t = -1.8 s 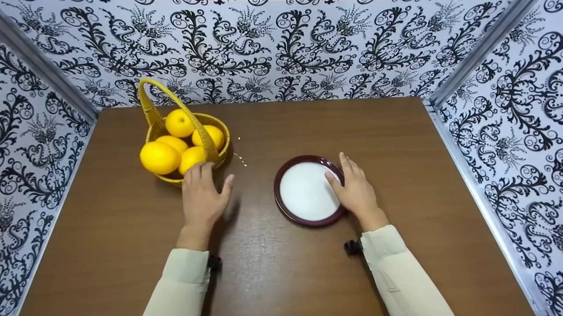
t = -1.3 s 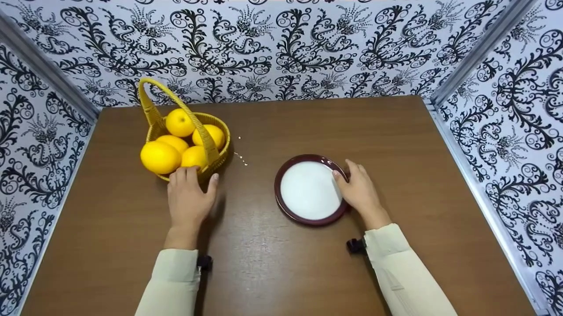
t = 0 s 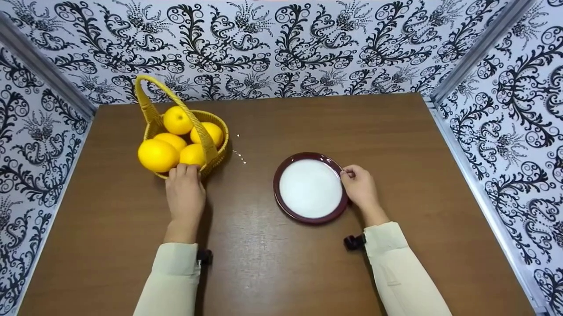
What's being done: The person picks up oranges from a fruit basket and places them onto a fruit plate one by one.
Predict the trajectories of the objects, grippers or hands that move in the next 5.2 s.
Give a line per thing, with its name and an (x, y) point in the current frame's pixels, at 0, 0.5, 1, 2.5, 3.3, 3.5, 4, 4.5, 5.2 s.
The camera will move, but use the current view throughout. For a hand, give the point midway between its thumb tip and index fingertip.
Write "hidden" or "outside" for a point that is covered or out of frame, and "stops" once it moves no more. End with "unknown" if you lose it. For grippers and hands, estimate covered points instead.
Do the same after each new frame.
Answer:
yellow wicker basket: (184, 143) (185, 144) (190, 147) (206, 150) (217, 155) (220, 156) (225, 158) stops
orange: (157, 155) (157, 155) (167, 161) (195, 169) (214, 176) (219, 177) (226, 179) (230, 181) (231, 180)
orange: (179, 120) (179, 120) (181, 124) (194, 132) (204, 138) (207, 140) (211, 143) stops
orange: (170, 144) (170, 144) (176, 149) (193, 159) (206, 166) (208, 168) (214, 171) stops
left hand: (199, 174) (200, 174) (211, 175) (239, 175) (256, 175) (260, 175) (267, 175) (270, 175) (278, 179)

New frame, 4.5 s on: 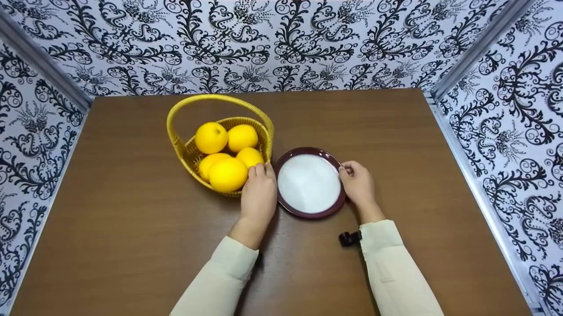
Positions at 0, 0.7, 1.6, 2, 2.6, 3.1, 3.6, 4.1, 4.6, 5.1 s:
orange: (228, 175) (229, 174) (229, 174) (229, 173) (230, 173) (229, 173) (230, 172) (236, 172) (246, 170) (259, 170)
left hand: (269, 169) (276, 174) (243, 159) (242, 167) (241, 169) (240, 170) (240, 169) (245, 168) (256, 166) (268, 167)

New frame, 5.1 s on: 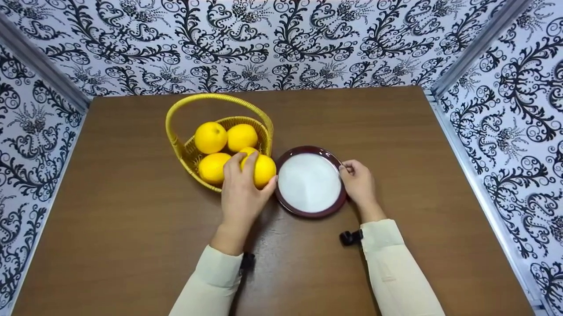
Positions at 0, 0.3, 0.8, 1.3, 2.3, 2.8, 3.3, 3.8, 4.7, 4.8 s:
orange: (259, 170) (266, 170) (279, 169) (287, 170) (296, 166) (295, 166) (294, 165) (292, 162) stops
left hand: (268, 167) (276, 166) (291, 166) (300, 168) (307, 165) (306, 163) (306, 162) (306, 161) (280, 149) (274, 147)

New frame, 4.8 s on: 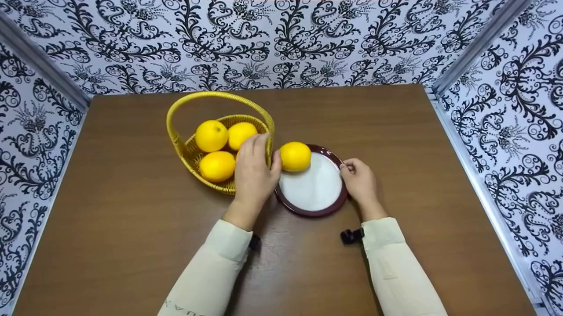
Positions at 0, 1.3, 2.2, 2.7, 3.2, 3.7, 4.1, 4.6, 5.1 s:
orange: (212, 136) (213, 136) (213, 135) (212, 135) (212, 135) (211, 133) (215, 134) (220, 137) (230, 144)
left hand: (275, 145) (219, 137) (218, 133) (218, 132) (218, 132) (217, 131) (220, 131) (226, 136) (235, 143)

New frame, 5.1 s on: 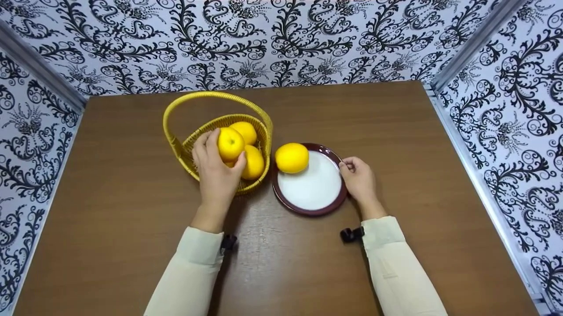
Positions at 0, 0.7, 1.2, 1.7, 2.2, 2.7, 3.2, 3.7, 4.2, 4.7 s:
orange: (228, 144) (241, 154) (254, 158) (268, 166) (281, 174) (287, 179) (288, 180) (290, 181) (290, 180) (296, 181)
left hand: (233, 143) (247, 155) (260, 160) (275, 169) (288, 177) (295, 182) (298, 183) stops

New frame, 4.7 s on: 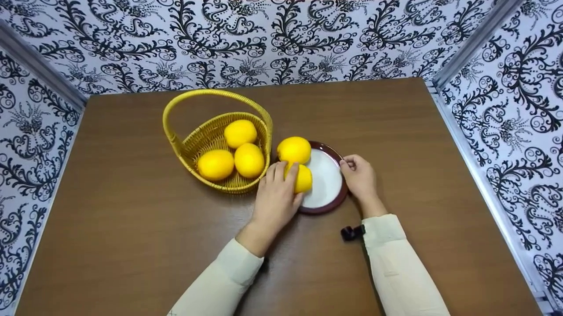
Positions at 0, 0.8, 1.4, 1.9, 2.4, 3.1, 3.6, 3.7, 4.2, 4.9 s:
orange: (296, 179) (311, 196) stops
left hand: (302, 181) (288, 167) (258, 157) (236, 157) (230, 160) (230, 165) (230, 165) (230, 165) (229, 162) (229, 158)

